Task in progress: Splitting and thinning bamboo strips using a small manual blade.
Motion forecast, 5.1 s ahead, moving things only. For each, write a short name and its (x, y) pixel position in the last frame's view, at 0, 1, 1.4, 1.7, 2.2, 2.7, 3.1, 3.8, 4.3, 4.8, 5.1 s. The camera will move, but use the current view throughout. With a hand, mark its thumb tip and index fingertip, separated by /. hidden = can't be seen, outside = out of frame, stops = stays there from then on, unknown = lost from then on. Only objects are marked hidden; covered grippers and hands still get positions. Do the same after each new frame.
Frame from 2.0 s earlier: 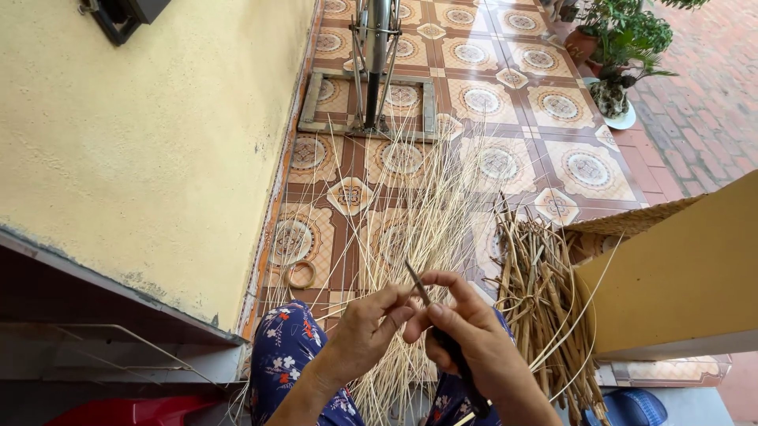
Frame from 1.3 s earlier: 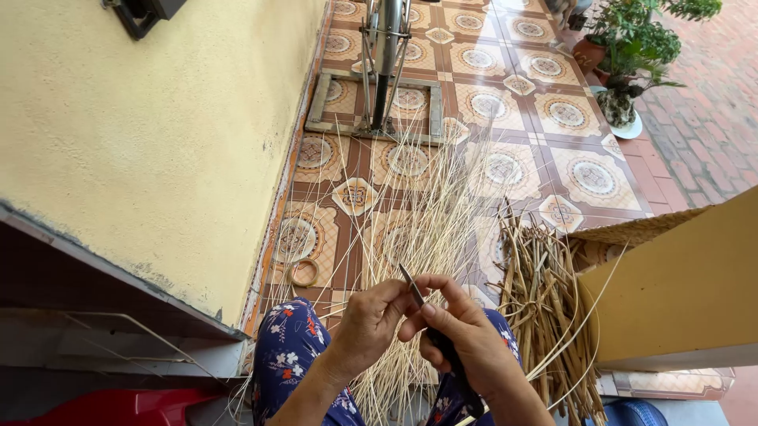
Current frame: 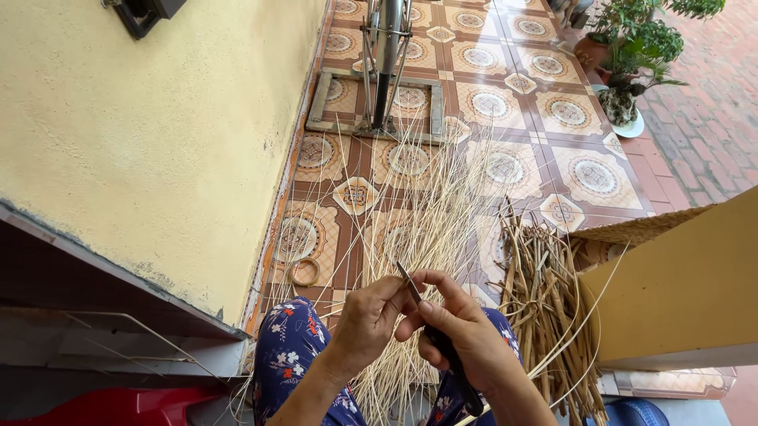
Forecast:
small black-handled knife: (435, 331) (450, 360) (500, 356) (591, 286) (475, 291) (420, 293) (486, 383) (459, 322) (437, 340) (455, 352) (465, 372)
thin pale bamboo strip: (411, 284) (405, 274) (485, 367) (567, 280) (448, 327) hidden hidden hidden hidden hidden hidden
wider pale bamboo strip: hidden (495, 403) (495, 403) (495, 403) (485, 401) (516, 369) (433, 364) (467, 291) (438, 323) (429, 305) (430, 320)
left hand: (409, 291)/(416, 287) (390, 275)/(398, 262) (428, 271)/(432, 248) (455, 377)/(445, 355) outside/(440, 425) outside/(440, 423) (414, 377)/(421, 360) (416, 391)/(426, 379) (402, 391)/(417, 376) (418, 336)/(420, 305) (427, 347)/(429, 309)
right hand: (427, 299)/(414, 280) (432, 300)/(420, 287) (481, 329)/(475, 305) (563, 265)/(575, 239) (436, 257)/(437, 260) (411, 299)/(408, 298) (463, 357)/(448, 355) (442, 309)/(435, 301) (422, 304)/(412, 303) (446, 321)/(431, 307) (466, 345)/(447, 304)

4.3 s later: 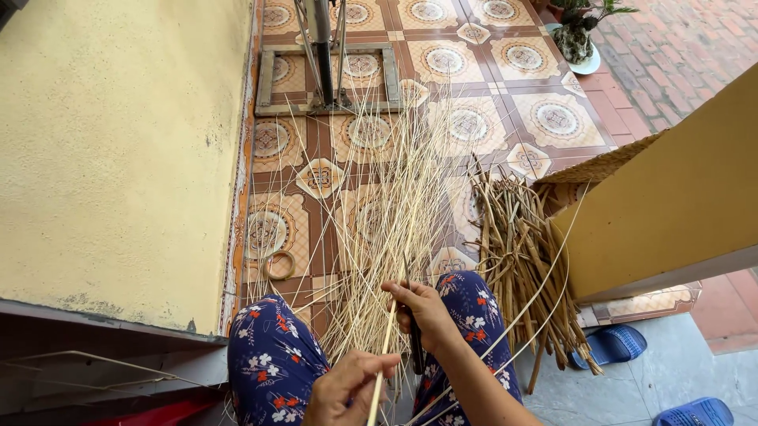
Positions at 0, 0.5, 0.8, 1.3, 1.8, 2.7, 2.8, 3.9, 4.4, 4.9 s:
small black-handled knife: (413, 319) (427, 331) (429, 354) (415, 355) (413, 356) (415, 355) (414, 353) (473, 274) (507, 214) (419, 320)
wider pale bamboo strip: (392, 310) (344, 305) (349, 321) (345, 326) (339, 329) (330, 346) (332, 345) (430, 276) (473, 230) (380, 333)
left hand: (379, 380)/(392, 362) (381, 324)/(377, 292) (393, 333)/(387, 295) (393, 338)/(386, 295) (394, 339)/(387, 290) (381, 342)/(382, 332) (377, 342)/(379, 331) (356, 397)/(356, 398) unknown
right hand: (394, 286)/(385, 287) (414, 302)/(400, 289) (427, 327)/(406, 286) (411, 331)/(393, 292) (408, 331)/(392, 292) (407, 322)/(380, 305) (408, 321)/(382, 301) (467, 239)/(448, 225) (507, 180)/(494, 164) (390, 293)/(383, 307)

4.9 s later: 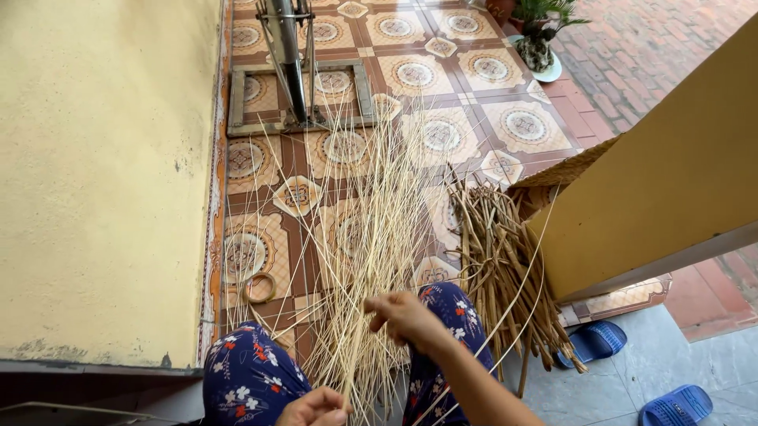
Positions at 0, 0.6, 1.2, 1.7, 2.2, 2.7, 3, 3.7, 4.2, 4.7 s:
small black-handled knife: (400, 325) (405, 326) (457, 349) (437, 362) (350, 372) (392, 305) (400, 345) (393, 367) (393, 369) (396, 362)
wider pale bamboo strip: (358, 343) (342, 355) hidden hidden hidden hidden hidden hidden hidden hidden
long thin bamboo strip: (503, 314) (503, 314) (491, 314) (346, 335) (338, 310) (361, 290) (338, 322) (324, 337) (323, 340) (331, 332)
left hand: (342, 414)/(345, 408) (333, 377)/(335, 373) (421, 410)/(423, 407) (337, 337)/(344, 330) (341, 280)/(350, 268) (370, 365)/(389, 346) (355, 326)/(362, 307) (365, 329)/(367, 303) (367, 327)/(363, 309) (369, 327)/(372, 300)
right hand: (370, 301)/(364, 315) (386, 310)/(374, 309) (434, 323)/(418, 321) (416, 331)/(401, 329) (327, 380)/(327, 387) (372, 269)/(377, 278) (381, 303)/(370, 324) (391, 349)/(375, 304) (391, 350)/(373, 310) (393, 338)/(377, 306)

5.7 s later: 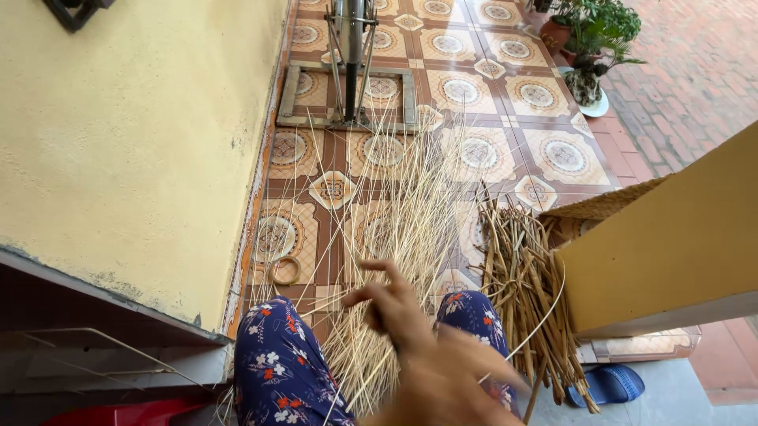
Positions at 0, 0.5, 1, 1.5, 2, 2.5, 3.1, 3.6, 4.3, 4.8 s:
small black-handled knife: (385, 317) (403, 318) (442, 348) (447, 343) (447, 341) (434, 329) (444, 364) (455, 347) (438, 352) (451, 346)
long thin bamboo strip: hidden hidden (429, 297) (429, 287) (437, 283) (397, 323) (425, 336) (437, 327) (426, 329) (428, 329)
left hand: (358, 300)/(335, 267) (392, 362)/(390, 347) (419, 314)/(428, 287) (415, 316)/(421, 299) (411, 316)/(420, 303) (370, 304)/(387, 324) (401, 378)/(403, 385) outside (405, 344)/(413, 358) (382, 383)/(386, 400)
right hand: (367, 285)/(362, 264) (394, 284)/(383, 264) (443, 322)/(428, 294) (446, 316)/(430, 289) (447, 312)/(433, 287) (420, 327)/(416, 304) (430, 349)/(420, 322) (443, 335)/(437, 315) (424, 346)/(419, 325) (435, 331)/(432, 318)

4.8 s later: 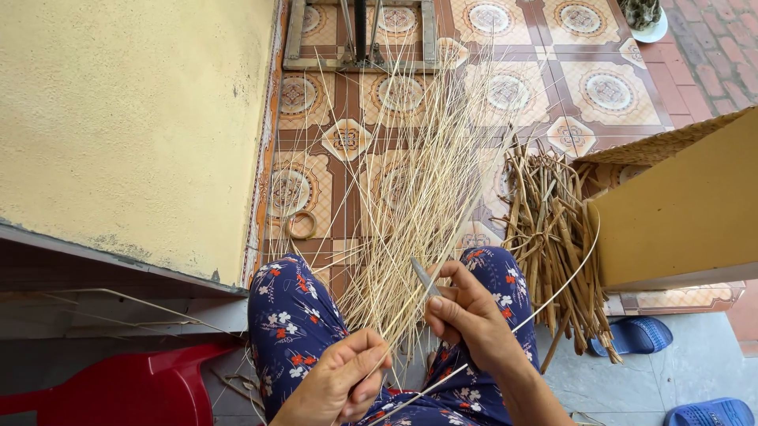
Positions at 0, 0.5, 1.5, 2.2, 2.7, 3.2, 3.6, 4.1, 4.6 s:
small black-handled knife: (450, 310) (450, 302) (441, 316) (447, 304) (429, 316) (452, 305) (458, 290) (441, 309) (453, 302)
long thin bamboo strip: (426, 293) (427, 282) (421, 296) (424, 285) (407, 302) (428, 288) (437, 278) (421, 295) (430, 286)
left hand: (379, 349)/(383, 365) (339, 391)/(342, 402) (390, 330)/(395, 345) (321, 396)/(322, 406) (393, 319)/(402, 324) (381, 354)/(383, 364) (358, 380)/(362, 387) (405, 301)/(411, 313) (381, 344)/(382, 354)
right hand: (433, 296)/(431, 282) (437, 286)/(433, 273) (425, 300)/(425, 288) (433, 288)/(433, 280) (410, 307)/(408, 290) (437, 290)/(435, 277) (449, 275)/(448, 264) (425, 296)/(421, 283) (439, 284)/(436, 275)

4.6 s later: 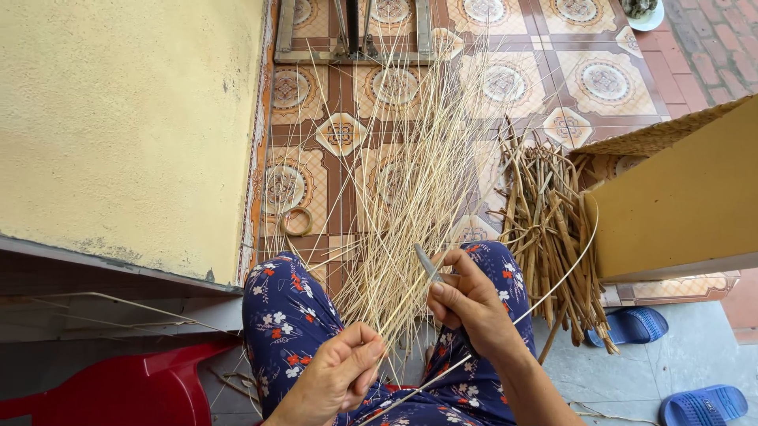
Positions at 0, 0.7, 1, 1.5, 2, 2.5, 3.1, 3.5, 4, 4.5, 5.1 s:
small black-handled knife: (450, 299) (467, 279) (477, 270) (436, 319) (451, 302) (484, 267) (518, 242) (419, 336) (405, 295) (433, 251) (413, 312)
long thin bamboo strip: (426, 284) (432, 285) (433, 284) (415, 312) (412, 306) (425, 308) (405, 355) (336, 304) (379, 250) (372, 287) (346, 267)
left hand: (378, 343)/(379, 354) (344, 389)/(345, 394) (342, 394)/(346, 400) (404, 315)/(413, 325) (378, 358)/(380, 368) (359, 386)/(361, 392) (336, 403)/(336, 409) (359, 235)/(369, 240) (384, 195)/(385, 191) (351, 295)/(363, 294) (370, 229)/(365, 221)
right hand: (436, 282)/(433, 273) (456, 264)/(456, 253) (468, 256)/(469, 244) (419, 313)/(414, 295) (433, 288)/(435, 283) (472, 254)/(468, 243) (513, 220)/(509, 213) (396, 300)/(384, 289) (383, 269)/(378, 268) (420, 219)/(418, 225) (397, 276)/(386, 267)

